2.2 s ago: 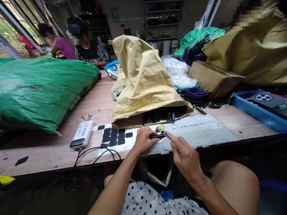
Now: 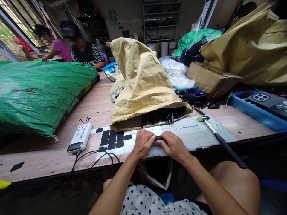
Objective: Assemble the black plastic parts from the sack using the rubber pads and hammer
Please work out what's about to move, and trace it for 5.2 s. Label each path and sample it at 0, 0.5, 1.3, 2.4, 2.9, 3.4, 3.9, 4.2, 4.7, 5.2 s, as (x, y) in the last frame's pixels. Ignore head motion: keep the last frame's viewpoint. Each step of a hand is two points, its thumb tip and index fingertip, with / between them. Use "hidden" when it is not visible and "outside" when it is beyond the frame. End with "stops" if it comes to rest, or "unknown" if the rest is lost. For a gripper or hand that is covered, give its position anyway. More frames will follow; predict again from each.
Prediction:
small hammer with yellow-green head and black handle: (217, 135) (217, 135) (217, 135) (217, 135) (217, 135) (217, 135) (217, 132) (176, 144) (172, 146) (220, 132)
left hand: (156, 136)/(156, 141) (154, 138)/(157, 139) (157, 139)/(157, 137) (164, 181)/(163, 175) (144, 123)/(140, 123) (154, 141)/(153, 138) (156, 140)/(155, 137) stops
right hand: (159, 140)/(162, 142) (159, 138)/(162, 143) (159, 139)/(161, 141) (170, 133)/(169, 132) (170, 132)/(169, 132) (188, 128)/(187, 125) (211, 130)/(211, 130) (176, 143)/(170, 134) (171, 146)/(165, 137) (218, 133)/(216, 125)

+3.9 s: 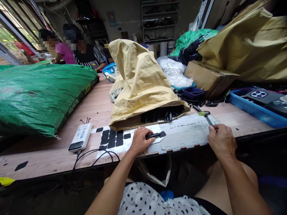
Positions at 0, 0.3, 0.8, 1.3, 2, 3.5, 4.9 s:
small hammer with yellow-green head and black handle: (213, 128) (173, 140) (169, 143) (217, 128) (217, 131) stops
left hand: (154, 138)/(153, 135) (154, 138)/(154, 135) (154, 138)/(154, 134) (154, 137)/(154, 135) (152, 135)/(153, 135) (153, 138)/(154, 135) (147, 122)/(145, 122)
right hand: (208, 127)/(209, 127) (173, 140)/(167, 131) (169, 143)/(162, 134) (215, 129)/(213, 122) (157, 135)/(159, 138) (167, 126)/(164, 128) (166, 128)/(165, 131)

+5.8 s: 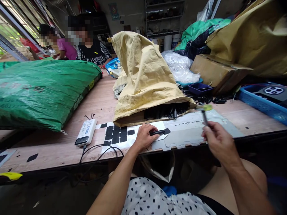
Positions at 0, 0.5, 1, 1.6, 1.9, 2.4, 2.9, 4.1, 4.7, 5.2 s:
small hammer with yellow-green head and black handle: (207, 127) (172, 141) (200, 132) (226, 132) stops
yellow woven sack of black plastic parts: (146, 83) (146, 83) (146, 83) (146, 83) (146, 83) (146, 83) (146, 83) (146, 83) (145, 82) (146, 77)
left hand: (158, 136)/(158, 133) (158, 136)/(158, 133) (157, 135)/(158, 132) (156, 131)/(157, 130) (155, 131)/(157, 131) (154, 131)/(157, 132) (156, 134)/(156, 131) (160, 170)/(162, 164) (154, 103)/(153, 101) (151, 87)/(150, 84)
right hand: (205, 129)/(204, 123) (176, 143)/(166, 132) (200, 134)/(195, 123) (181, 129)/(179, 121) (161, 133)/(162, 134) (160, 132)/(161, 135) (159, 135)/(161, 134) (173, 126)/(171, 129) (170, 128)/(169, 132) (169, 128)/(168, 131)

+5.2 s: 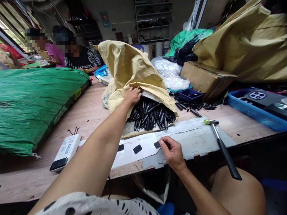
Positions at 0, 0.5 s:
left hand: (142, 95)/(141, 91) (135, 104)/(138, 96)

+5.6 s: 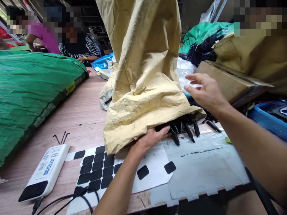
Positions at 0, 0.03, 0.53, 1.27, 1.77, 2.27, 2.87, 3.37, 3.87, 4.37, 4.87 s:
small hammer with yellow-green head and black handle: (249, 173) (249, 173) (249, 173) (249, 173) (261, 174) (237, 191) outside (195, 212) (240, 175) (243, 174) (243, 174)
yellow woven sack of black plastic parts: (146, 78) (146, 78) (150, 73) (148, 68) (146, 72) stops
left hand: (170, 126)/(162, 114) (169, 125)/(162, 114) (147, 130)/(140, 117) (144, 113)/(141, 101) (145, 126)/(143, 127) (164, 171)/(164, 167) (164, 173)/(164, 168) (163, 172)/(165, 167) (165, 174)/(164, 169) (162, 174)/(162, 170) (166, 174)/(164, 169)
right hand: (185, 87)/(184, 78) (186, 92)/(185, 83) (189, 130)/(192, 119) (170, 143)/(179, 129) (228, 154)/(233, 147) unknown

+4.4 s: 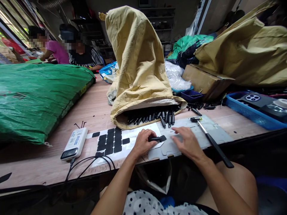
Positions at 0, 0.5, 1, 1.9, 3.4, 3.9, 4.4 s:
small hammer with yellow-green head and black handle: (208, 135) (208, 135) (208, 135) (208, 135) (207, 134) (186, 139) (170, 148)
left hand: (156, 142)/(156, 139) (159, 141)/(157, 139) (160, 143)/(157, 142) (162, 182)/(161, 172) (154, 138)/(156, 132) (158, 139)/(157, 136) (158, 140)/(157, 137)
right hand: (175, 135)/(173, 129) (158, 140)/(161, 140) (158, 140)/(161, 143) (170, 132)/(167, 134) (201, 129)/(206, 127) (183, 137)/(182, 128) (170, 146)/(162, 134)

